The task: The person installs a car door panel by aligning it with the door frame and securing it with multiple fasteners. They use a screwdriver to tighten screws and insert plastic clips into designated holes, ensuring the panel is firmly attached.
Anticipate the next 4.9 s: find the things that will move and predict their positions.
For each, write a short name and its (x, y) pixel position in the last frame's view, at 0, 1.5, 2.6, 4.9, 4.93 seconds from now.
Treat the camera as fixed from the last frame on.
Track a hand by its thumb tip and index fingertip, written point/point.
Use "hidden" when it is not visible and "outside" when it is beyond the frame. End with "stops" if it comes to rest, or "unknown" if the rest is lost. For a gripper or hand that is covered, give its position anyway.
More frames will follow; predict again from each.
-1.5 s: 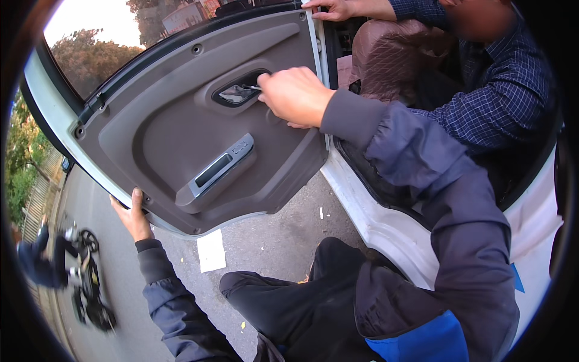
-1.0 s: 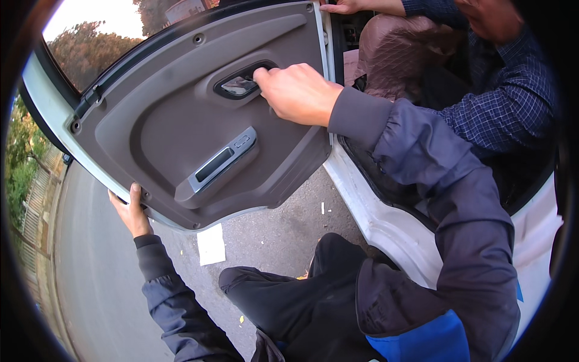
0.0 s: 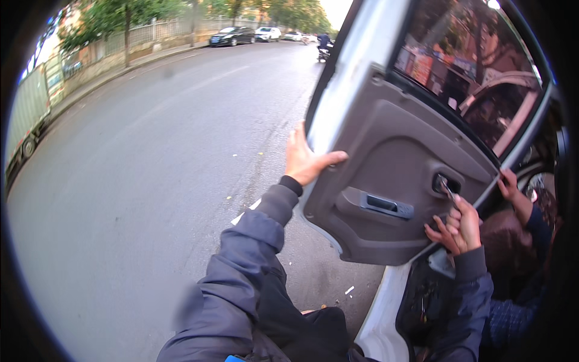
car door with grey inner panel: (404, 174) (399, 177) (398, 180) (372, 162) (371, 162)
small dark screwdriver: (450, 193) (448, 188) (450, 188) (388, 289) (389, 290)
left hand: (342, 156)/(297, 121) (328, 152)/(290, 115) (331, 164)/(305, 119) (290, 141)/(277, 119) (289, 141)/(276, 118)
right hand: (457, 198)/(453, 197) (449, 195)/(452, 198) (453, 191)/(454, 188) (385, 290)/(382, 290) (387, 290)/(384, 290)

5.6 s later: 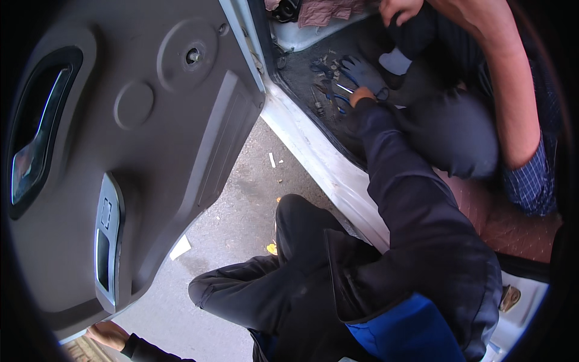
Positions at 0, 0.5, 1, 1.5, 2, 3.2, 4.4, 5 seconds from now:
car door with grey inner panel: (90, 163) (92, 167) (85, 169) (70, 168) (67, 172) (74, 165) (69, 185) (70, 181)
red-handled screwdriver: (360, 97) (358, 93) (284, 101) (20, 225) hidden (37, 167) (57, 119) (284, 232)
left hand: (81, 322)/(71, 313) (89, 324)/(80, 315) (84, 305)/(66, 306) (83, 298)/(62, 297) (84, 299)/(62, 299) (83, 296)/(62, 295) (83, 290)/(61, 292) (86, 295)/(64, 295)
right hand: (349, 94)/(355, 94) (357, 95)/(361, 93) (299, 106)/(298, 102) (78, 154)/(90, 98) (77, 165)/(57, 113) (85, 144)/(112, 92) (72, 129)/(156, 73) (287, 223)/(287, 213)

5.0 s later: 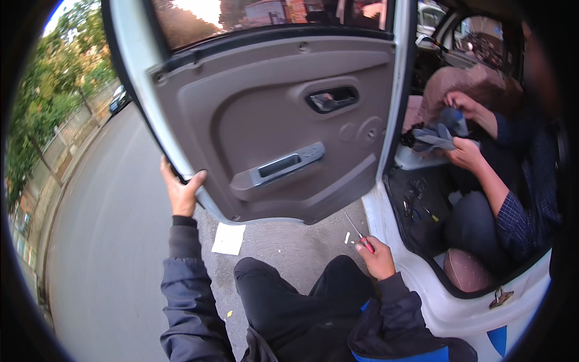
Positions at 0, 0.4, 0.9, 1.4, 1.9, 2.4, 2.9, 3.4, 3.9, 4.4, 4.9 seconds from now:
car door with grey inner panel: (276, 127) (278, 129) (268, 134) (274, 136) (274, 129) (272, 120) (272, 127) (243, 148) (225, 142) (207, 136) (197, 138)
red-handled screwdriver: (363, 239) (394, 220) (404, 213) stops
round plastic clip sleeve: hidden hidden hidden hidden (372, 226) (351, 252) hidden hidden hidden hidden hidden
left hand: (201, 172)/(166, 155) (177, 172)/(162, 158) (164, 178)/(156, 170) (173, 180)/(157, 169) (189, 176)/(164, 159) (187, 168)/(164, 152) (161, 176)/(160, 174) (145, 191)/(147, 189) (149, 190)/(149, 188) stops
right hand: (360, 245)/(361, 242) (390, 229)/(389, 225) (400, 227)/(406, 222) (395, 235)/(401, 231) (369, 227)/(371, 219) (346, 252)/(347, 249) (366, 224)/(368, 221) (424, 204)/(426, 201) (425, 204)/(427, 203) (424, 200)/(426, 198) (423, 196)/(424, 192)

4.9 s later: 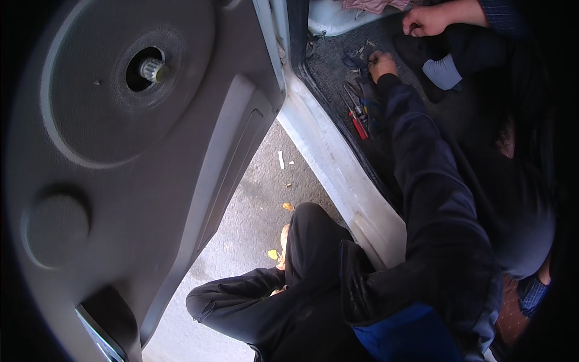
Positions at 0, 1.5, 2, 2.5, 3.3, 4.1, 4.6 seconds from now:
round plastic clip sleeve: hidden (254, 361) (252, 358) (261, 355) (268, 350) (261, 338) (236, 320)
small plastic clip pin: hidden (259, 361) (258, 357) (268, 354) (276, 349) (264, 337) (241, 319)
left hand: (95, 337)/(90, 328) outside/(250, 355) (262, 355)/(250, 354) (272, 352)/(263, 354) (278, 347)/(270, 346) (255, 332)/(254, 334) (228, 319)/(233, 316)
right hand: (371, 63)/(372, 57) (272, 361)/outside (270, 357)/outside (280, 354)/(263, 359) (283, 353)/(276, 353) (264, 344)/(263, 338) (251, 328)/(233, 314)

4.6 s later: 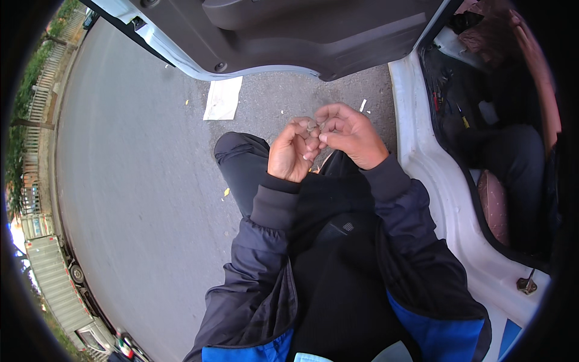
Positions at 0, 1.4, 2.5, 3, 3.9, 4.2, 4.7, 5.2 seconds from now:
round plastic clip sleeve: (312, 126) (337, 144) hidden (305, 151) (317, 163) (321, 156) (327, 146) (297, 117)
small plastic clip pin: (318, 128) hidden hidden (366, 149) hidden hidden hidden hidden
left hand: (302, 123)/(310, 125) (331, 133)/(344, 149) (331, 148)/(337, 167) (289, 138)/(301, 169) (298, 131)/(325, 159) (296, 134)/(330, 160) (322, 147)/(328, 145) (285, 120)/(284, 109)
right hand: (325, 136)/(318, 117) (342, 148)/(340, 140) (341, 165)/(342, 161) (373, 150)/(363, 143) (323, 167)/(325, 150) (327, 164)/(328, 152) (336, 146)/(332, 140) (310, 113)/(301, 106)

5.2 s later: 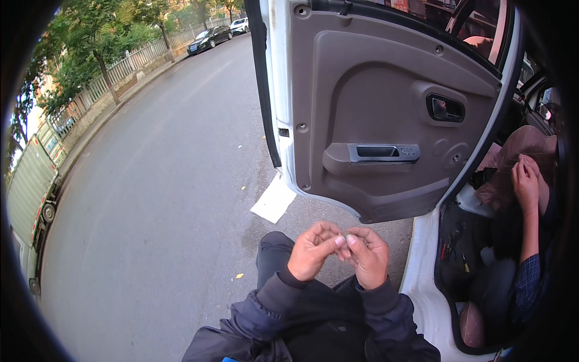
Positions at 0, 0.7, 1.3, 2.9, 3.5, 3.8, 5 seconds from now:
car door with grey inner panel: (385, 116) (385, 116) (385, 116) (380, 117) (380, 129) (380, 130) (378, 125)
round plastic clip sleeve: (344, 238) (306, 128) (305, 125) (304, 122) (284, 152) stops
small plastic clip pin: hidden hidden hidden hidden (328, 196) (296, 165) (297, 159)
left hand: (337, 237)/(339, 230) (302, 134)/(297, 128) (301, 134)/(298, 129) (302, 123)/(264, 93) (293, 162)/(230, 114) stops
right hand: (351, 238)/(347, 233) (359, 253)/(356, 245) (358, 256)/(354, 249) (352, 262)/(351, 256) (331, 206)/(329, 188) (304, 171)/(301, 158) (305, 168)/(304, 159)

